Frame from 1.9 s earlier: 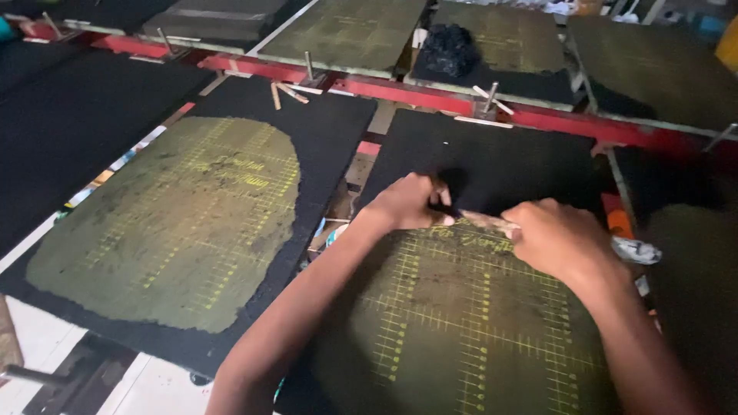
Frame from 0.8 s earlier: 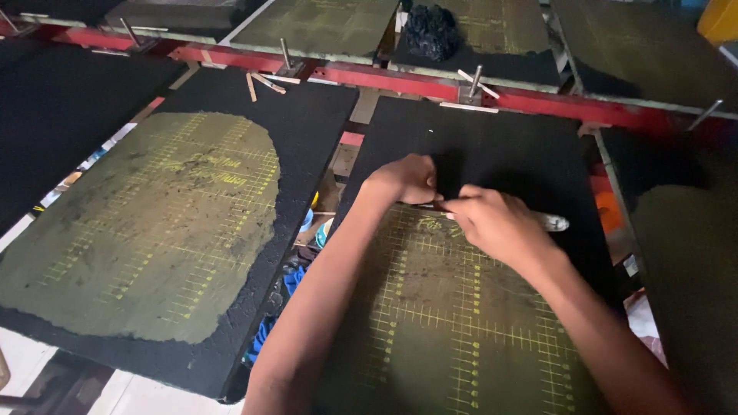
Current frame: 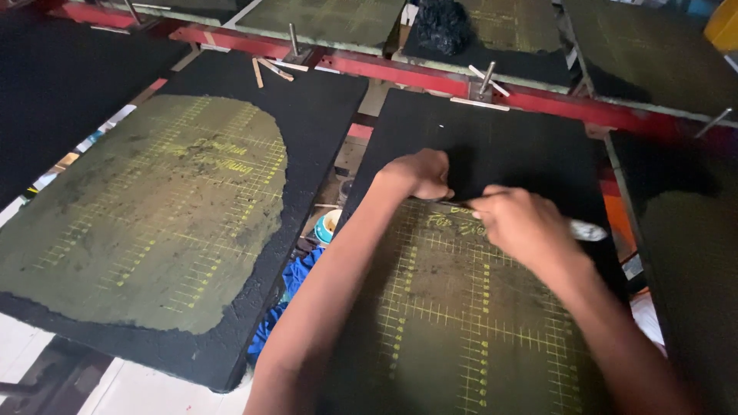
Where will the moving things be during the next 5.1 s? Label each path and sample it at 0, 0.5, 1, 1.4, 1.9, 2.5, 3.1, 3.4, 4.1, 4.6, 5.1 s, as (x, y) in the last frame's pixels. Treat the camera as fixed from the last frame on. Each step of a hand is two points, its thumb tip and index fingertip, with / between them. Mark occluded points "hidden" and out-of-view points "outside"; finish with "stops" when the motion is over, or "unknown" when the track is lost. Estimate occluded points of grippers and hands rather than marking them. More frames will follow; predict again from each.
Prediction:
metal scraper with white wrapped handle: (510, 217) (559, 233) (533, 249) (532, 248) (535, 247) (526, 235) (538, 231) (532, 229) (559, 218) (561, 219) (545, 228)
left hand: (448, 192)/(436, 196) (482, 187)/(465, 181) (458, 209)/(443, 201) (458, 209)/(462, 177) (456, 208)/(458, 187) (460, 196)/(444, 194) (458, 196)/(445, 190) (462, 194)/(447, 190) (467, 207)/(458, 201) (475, 205)/(459, 194) (471, 195)/(456, 188)
right hand: (488, 217)/(482, 233) (537, 237)/(514, 225) (514, 243)/(491, 227) (512, 245)/(491, 228) (510, 239)/(490, 228) (504, 234)/(481, 222) (522, 231)/(500, 220) (508, 232)/(487, 220) (538, 218)/(529, 213) (538, 220)/(528, 205) (514, 228)/(495, 219)

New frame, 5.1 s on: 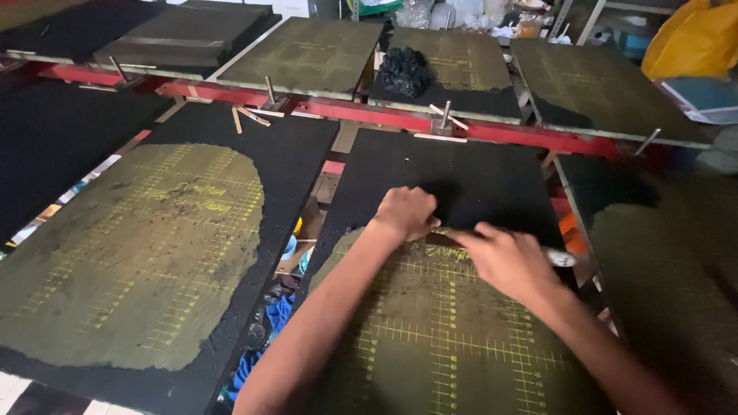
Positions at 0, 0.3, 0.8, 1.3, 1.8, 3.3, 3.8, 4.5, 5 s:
metal scraper with white wrapped handle: (496, 246) (489, 246) (480, 245) (529, 226) (539, 219) (495, 243) (555, 215) (575, 211) (570, 215)
left hand: (435, 221)/(421, 215) (434, 223)/(420, 216) (433, 223)/(420, 218) (440, 208)/(436, 195) (447, 227)/(423, 225) (444, 221)/(434, 220) (449, 183)/(439, 178) (440, 229)/(436, 222) (453, 234)/(442, 230)
right hand: (469, 247)/(452, 240) (470, 249)/(448, 238) (465, 251)/(442, 236) (516, 238)/(512, 243) (515, 226)/(516, 236) (474, 251)/(461, 247) (538, 229)/(537, 236) (552, 223)/(554, 233) (545, 225)/(552, 239)

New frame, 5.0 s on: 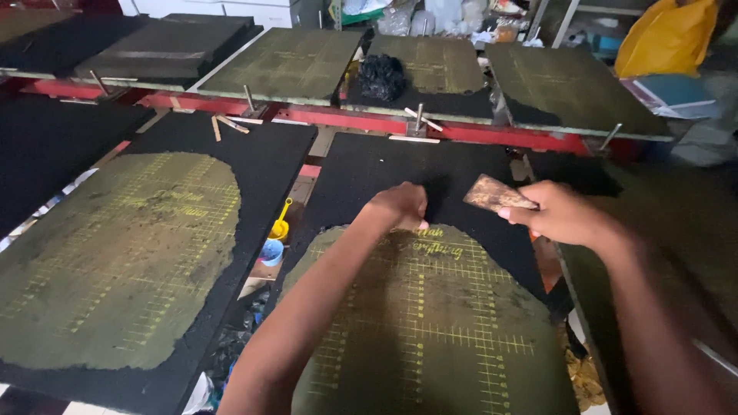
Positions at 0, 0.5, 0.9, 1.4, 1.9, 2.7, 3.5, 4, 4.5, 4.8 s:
metal scraper with white wrapped handle: (528, 204) (509, 217) (512, 217) (502, 221) (481, 229) (496, 235) (514, 233) (520, 201) stops
left hand: (424, 228)/(414, 225) (423, 224)/(433, 203) (428, 218)/(422, 211) (428, 221)/(427, 220) (422, 221)/(428, 218) (426, 217)/(426, 219) (430, 215)/(421, 218) (434, 228)/(419, 217) (433, 231)/(432, 219) (437, 225)/(426, 225)
right hand: (506, 215)/(513, 228) (494, 228)/(496, 231) (498, 226)/(494, 226) (487, 232)/(488, 239) (454, 230)/(458, 244) (475, 240)/(464, 242) (494, 243)/(485, 246) (502, 212)/(509, 223) (505, 212)/(520, 223) (504, 210)/(513, 223)

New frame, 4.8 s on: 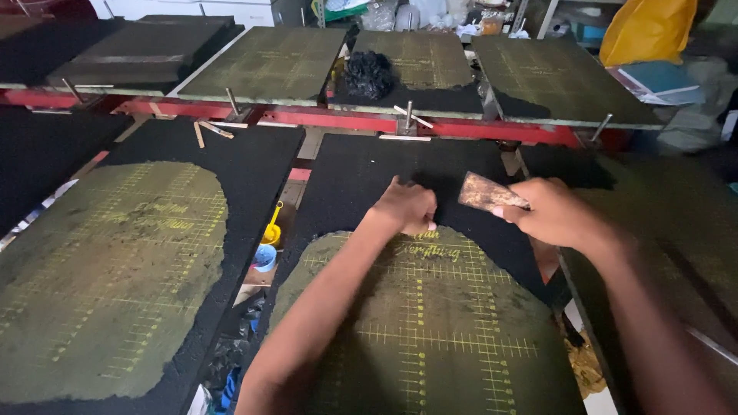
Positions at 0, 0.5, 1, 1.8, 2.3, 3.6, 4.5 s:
metal scraper with white wrapped handle: (521, 204) (496, 228) (475, 234) (474, 237) (564, 200) (538, 213) (491, 232)
left hand: (433, 228)/(421, 229) (433, 223)/(423, 222) (426, 217)/(426, 223) (425, 217)/(428, 218) (430, 215)/(411, 210) (444, 224)/(431, 220) (429, 218)/(433, 219)
right hand: (501, 212)/(511, 225) (473, 231)/(496, 248) (450, 235)/(462, 252) (463, 247)/(458, 262) (535, 202)/(530, 207) (513, 222)/(514, 228) (472, 238)/(470, 251)

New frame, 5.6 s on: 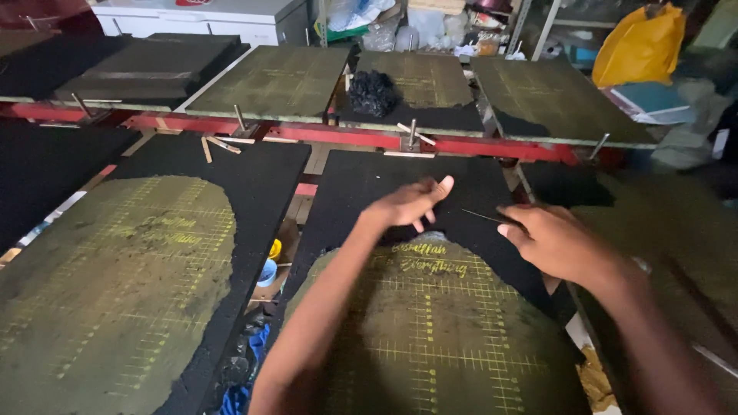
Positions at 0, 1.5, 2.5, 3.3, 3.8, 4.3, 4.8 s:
metal scraper with white wrapped handle: (528, 227) (419, 262) (429, 279) (388, 275) (407, 287) (399, 268) (432, 259)
left hand: (450, 178)/(443, 196) (413, 227)/(400, 231) (378, 237)/(372, 236) (382, 239)/(369, 233) (378, 236)/(369, 236) (377, 232)/(366, 240) (375, 234)/(357, 236)
right hand: (504, 228)/(501, 210) (410, 265)/(415, 269) (422, 303)/(414, 288) (374, 285)/(380, 298) (416, 295)/(404, 281) (406, 277)/(390, 266) (440, 267)/(424, 254)

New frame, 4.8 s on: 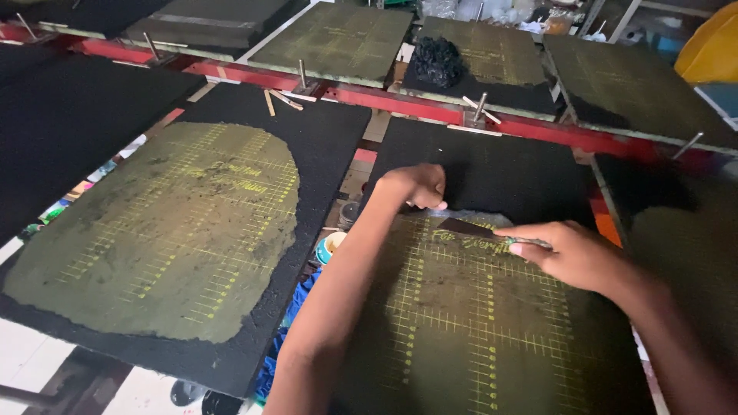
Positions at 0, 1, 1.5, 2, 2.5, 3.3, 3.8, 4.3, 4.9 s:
metal scraper with white wrapped handle: (507, 240) (551, 230) (560, 226) (547, 238) (509, 242) (554, 236) (558, 232) (523, 242) (465, 244)
left hand: (441, 207)/(424, 206) (446, 206)/(433, 210) (470, 220)/(460, 200) (473, 218)/(458, 215) (471, 211)/(462, 210) (470, 211)/(456, 209) (482, 163)/(449, 162) (426, 230)/(417, 217) (412, 214)/(408, 208)
right hand: (517, 249)/(498, 234) (566, 241)/(543, 226) (574, 241)/(547, 222) (553, 249)/(533, 237) (519, 255)/(500, 245) (567, 247)/(543, 233) (566, 245)/(543, 228) (529, 253)/(508, 241) (466, 257)/(457, 242)

